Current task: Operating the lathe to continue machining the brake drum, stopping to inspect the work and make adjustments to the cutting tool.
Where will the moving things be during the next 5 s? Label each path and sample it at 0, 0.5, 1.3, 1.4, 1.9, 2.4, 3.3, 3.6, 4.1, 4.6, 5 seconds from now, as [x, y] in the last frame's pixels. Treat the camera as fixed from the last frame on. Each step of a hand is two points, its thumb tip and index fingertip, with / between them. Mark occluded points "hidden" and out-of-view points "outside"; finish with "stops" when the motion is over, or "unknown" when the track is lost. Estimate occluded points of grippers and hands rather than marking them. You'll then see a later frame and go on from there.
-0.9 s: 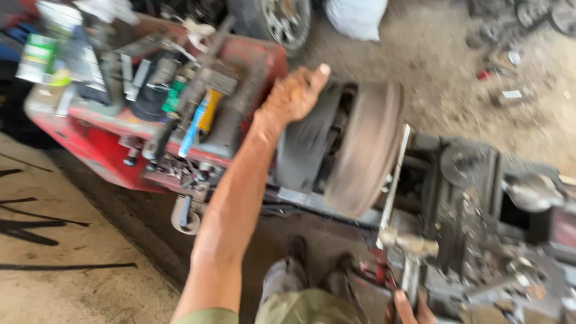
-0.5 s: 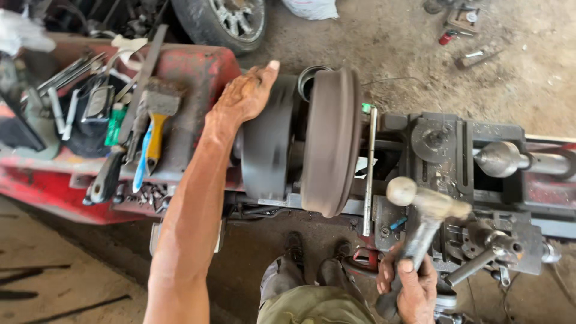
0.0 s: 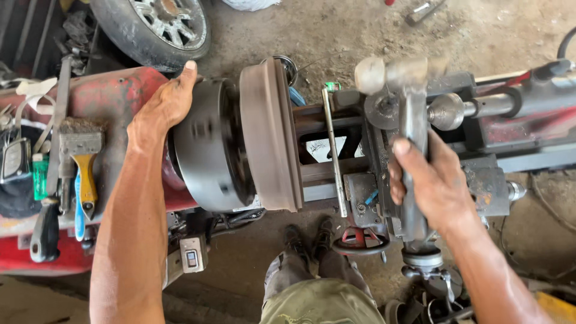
ball-peen hammer: [414, 126] [348, 53] [350, 72] [348, 76] [342, 80] [330, 77] [332, 92] [332, 87] [337, 87] [398, 65] [319, 73]
round grey lathe chuck: [212, 146] [210, 141] [210, 135] [211, 139] [215, 137] [216, 133] [209, 139] [210, 139] [219, 144] [217, 141] [213, 137]
rusty brake drum: [271, 135] [269, 130] [271, 128] [271, 129] [271, 128] [271, 120] [271, 132] stops
left hand: [190, 57]/[189, 72] [194, 55]/[190, 73] [208, 39]/[198, 68] [217, 53]/[200, 76] [228, 80]/[199, 85] [225, 86]/[195, 86] [253, 191]/[187, 186] [217, 201]/[202, 189] [227, 42]/[200, 65] [231, 70]/[189, 73] [226, 73]/[186, 71]
right hand: [398, 140]/[396, 143] [333, 50]/[338, 61] [341, 61]/[339, 80] [339, 65]/[336, 86] [342, 71]/[332, 93] [321, 84]/[319, 103] [320, 84]/[322, 99] [321, 83]/[322, 98] [329, 76]/[332, 94] [406, 54]/[386, 66] [308, 73]/[307, 92]

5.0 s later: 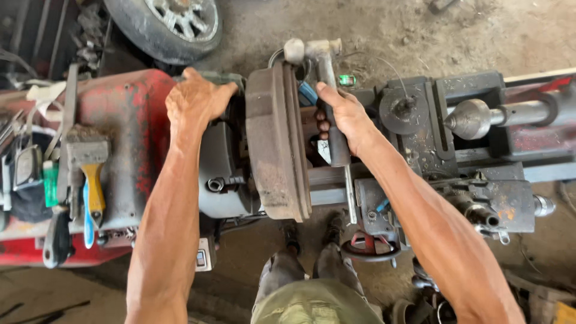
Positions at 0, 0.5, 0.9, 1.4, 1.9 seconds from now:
ball-peen hammer: [329, 90] [337, 103] [333, 108] [335, 106] [339, 108]
left hand: [235, 87]/[196, 85] [233, 93]/[196, 88] [253, 197]/[187, 191] [217, 226]/[203, 215] [194, 50]/[175, 56]
right hand: [318, 90]/[317, 109] [325, 97]/[326, 110] [321, 100]/[323, 116] [322, 101]/[324, 117] [330, 96]/[336, 113]

